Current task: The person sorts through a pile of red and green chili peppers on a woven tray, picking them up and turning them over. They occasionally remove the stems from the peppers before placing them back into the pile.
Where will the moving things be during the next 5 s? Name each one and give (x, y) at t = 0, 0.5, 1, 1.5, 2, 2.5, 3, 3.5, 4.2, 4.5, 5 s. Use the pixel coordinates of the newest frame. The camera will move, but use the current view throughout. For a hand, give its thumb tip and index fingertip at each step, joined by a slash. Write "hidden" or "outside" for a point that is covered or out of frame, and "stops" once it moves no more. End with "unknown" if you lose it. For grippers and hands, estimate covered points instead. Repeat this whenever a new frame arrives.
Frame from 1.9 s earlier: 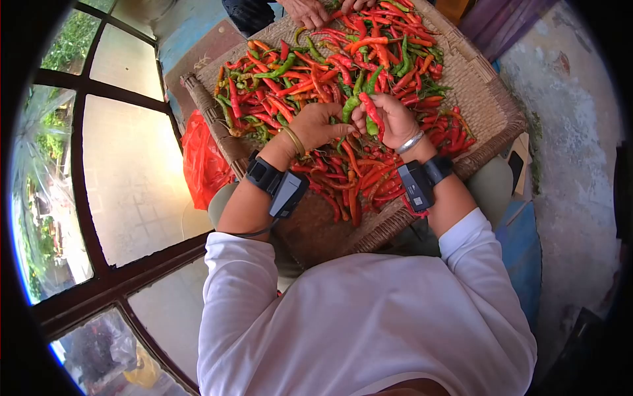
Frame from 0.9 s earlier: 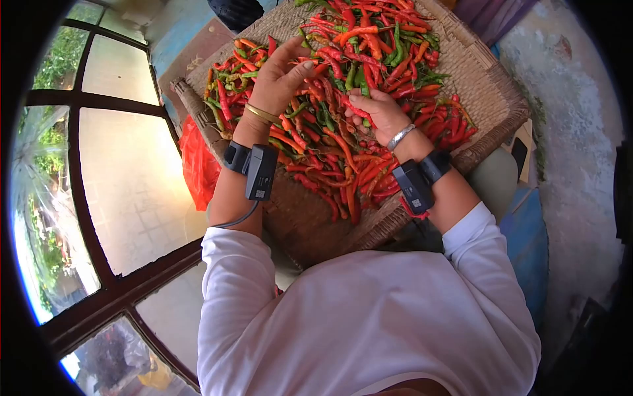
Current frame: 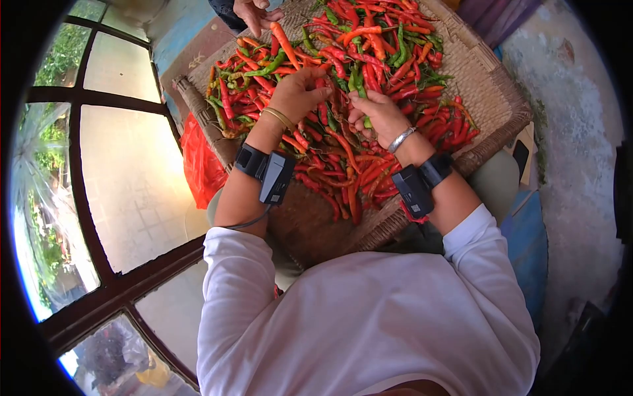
long curved green chili pepper: (362, 95) (341, 104) (291, 25) (304, 13) (304, 13) hidden hidden hidden hidden hidden hidden
brownish orange chili pepper: hidden hidden hidden hidden hidden (333, 108) (330, 112) (301, 23) hidden hidden hidden
orange-red chili pepper: hidden hidden hidden hidden hidden hidden hidden hidden (344, 104) (328, 98) (293, 86)
left hand: (329, 95)/(323, 79) (336, 110)/(333, 98) (290, 53)/(290, 41) (339, 124)/(336, 106) (337, 127)/(331, 119) (327, 109)/(321, 111) (320, 92)/(317, 86) (298, 49)/(304, 46) (338, 108)/(339, 98) (320, 109)/(318, 103) (283, 90)/(277, 89)
right hand: (355, 98)/(349, 99) (349, 106)/(340, 106) (369, 83)/(356, 91) (362, 88)/(357, 94) (357, 92)/(352, 97) (343, 109)/(333, 106) (336, 123)/(340, 136) (356, 96)/(352, 96) (343, 108)/(344, 107) (354, 98)/(351, 110) (342, 113)/(342, 121)

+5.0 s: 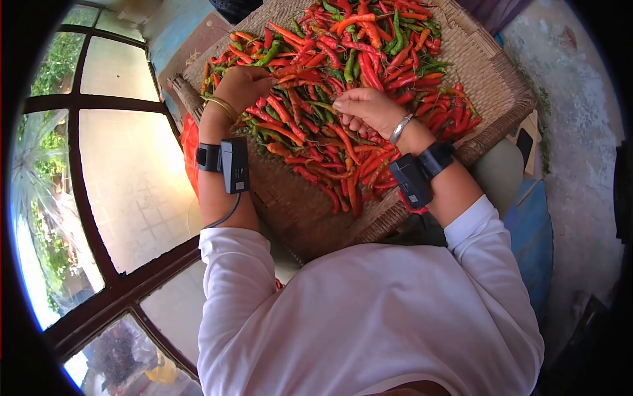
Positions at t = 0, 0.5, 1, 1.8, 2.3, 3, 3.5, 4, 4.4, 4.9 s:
wrinkled red chili pepper: hidden hidden hidden hidden hidden (316, 98) (325, 104) (306, 47) (300, 23) (300, 23)
left hand: (275, 83)/(270, 82) (318, 110)/(326, 95) (323, 118)/(328, 108) (339, 103)/(344, 92) (285, 41)/(289, 29) (297, 96)/(296, 93) (307, 112)/(307, 103) (302, 66)/(297, 47) (320, 94)/(324, 90) (332, 88)/(328, 77)
right hand: (337, 104)/(337, 112) (336, 122)/(337, 122) (361, 122)/(368, 116) (345, 99)/(346, 112) (365, 75)/(354, 83) (339, 99)/(339, 96) (336, 98)/(337, 109) (351, 79)/(348, 87) (351, 84)/(348, 89) (343, 92)/(343, 101)

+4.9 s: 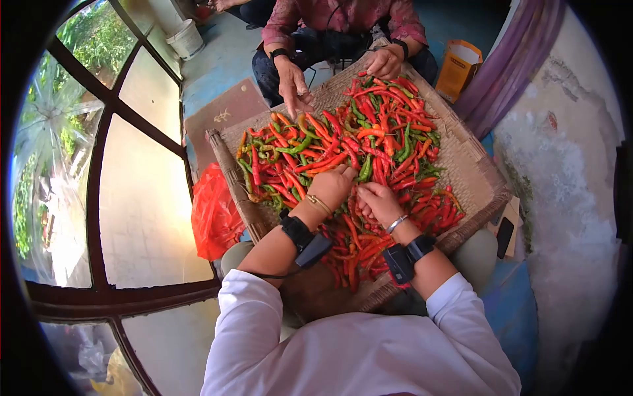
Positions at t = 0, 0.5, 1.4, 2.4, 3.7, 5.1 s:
left hand: (351, 184)/(350, 174) (356, 207)/(353, 199) (286, 157)/(286, 150) (367, 221)/(361, 209) (362, 212)/(354, 204) (323, 194)/(317, 186)
right hand: (359, 189)/(358, 196) (370, 178)/(365, 188) (370, 181)/(364, 186) (363, 196)/(360, 199) (367, 199)/(364, 195) (384, 174)/(376, 171)

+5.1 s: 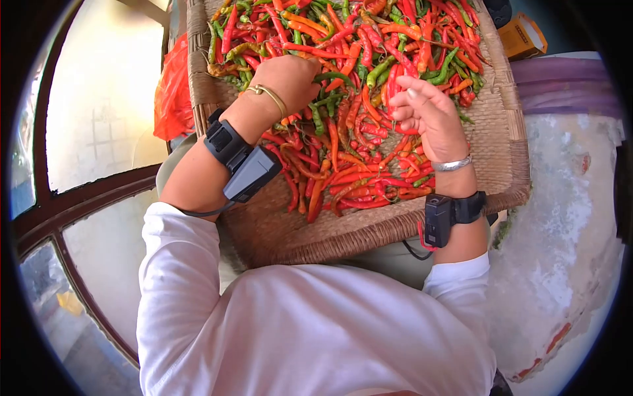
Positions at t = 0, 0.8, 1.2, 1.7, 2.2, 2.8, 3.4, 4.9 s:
twisted green chili pepper: (332, 77) (377, 76) (405, 14) (405, 14) (405, 14) (405, 14) hidden hidden
orange chili pepper: hidden hidden hidden (388, 101) (384, 116) (400, 30) stops
left hand: (311, 86)/(305, 73) (337, 74)/(331, 71) (335, 95)/(322, 87) (376, 113)/(373, 81) (324, 136)/(325, 121) (351, 135)/(347, 127) (367, 97)/(375, 77) (330, 83)/(326, 73)
right hand: (411, 92)/(399, 83) (390, 107)/(391, 118) (373, 109)/(368, 96) (375, 109)/(374, 101) (406, 90)/(398, 101) (376, 111)/(369, 95) (387, 98)/(375, 111) (381, 98)/(370, 94)

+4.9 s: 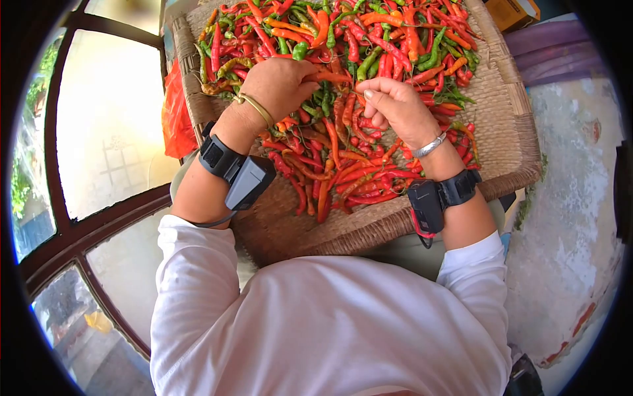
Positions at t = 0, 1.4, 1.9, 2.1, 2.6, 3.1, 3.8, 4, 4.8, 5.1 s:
long curved orange chili pepper: hidden (378, 74) (384, 41) (344, 20) outside outside (384, 4) stops
left hand: (315, 86)/(311, 76) (341, 98)/(343, 106) (327, 81)/(345, 99) (336, 72)/(357, 85) (309, 45)/(329, 52) (337, 29)/(345, 19) (381, 132)/(379, 119) (368, 92)/(376, 110) (294, 4)/outside (317, 69)/(310, 55)
right hand: (368, 91)/(358, 89) (416, 62)/(401, 63) (441, 59)/(401, 58) (351, 135)/(333, 110) (340, 136)/(342, 157) (338, 142)/(345, 152) (382, 78)/(366, 95) (377, 79)/(359, 91) (348, 135)/(348, 125) (408, 114)/(413, 104)

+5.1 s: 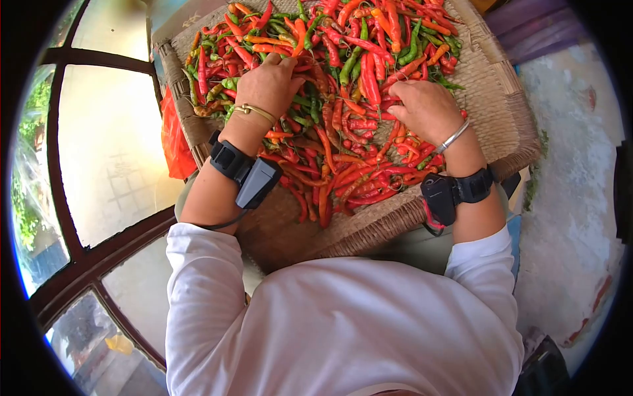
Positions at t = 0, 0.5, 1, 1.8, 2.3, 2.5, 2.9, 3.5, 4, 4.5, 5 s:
tapered orange chili pepper: hidden hidden hidden hidden (330, 78) (346, 78) (368, 88) (336, 69) hidden hidden hidden
thick green chili pepper: hidden hidden hidden hidden hidden hidden hidden hidden (299, 96) (331, 88) (328, 87)
left hand: (299, 78)/(290, 66) (309, 99)/(311, 83) (351, 117)/(354, 102) (291, 75)/(302, 60) (300, 74)/(307, 63) (323, 87)/(326, 72) (360, 120)/(354, 111) (333, 99)/(330, 103) (278, 83)/(291, 69) (307, 86)/(314, 76) (325, 80)/(338, 83)
right hand: (394, 110)/(398, 100) (377, 126)/(368, 109) (361, 125)/(351, 121) (363, 103)/(358, 97) (359, 107)/(358, 98) (359, 100)/(363, 83) (367, 88)/(360, 94) (393, 67)/(373, 75) (382, 73)/(367, 79) (373, 83)/(362, 85) (347, 117)/(340, 111)

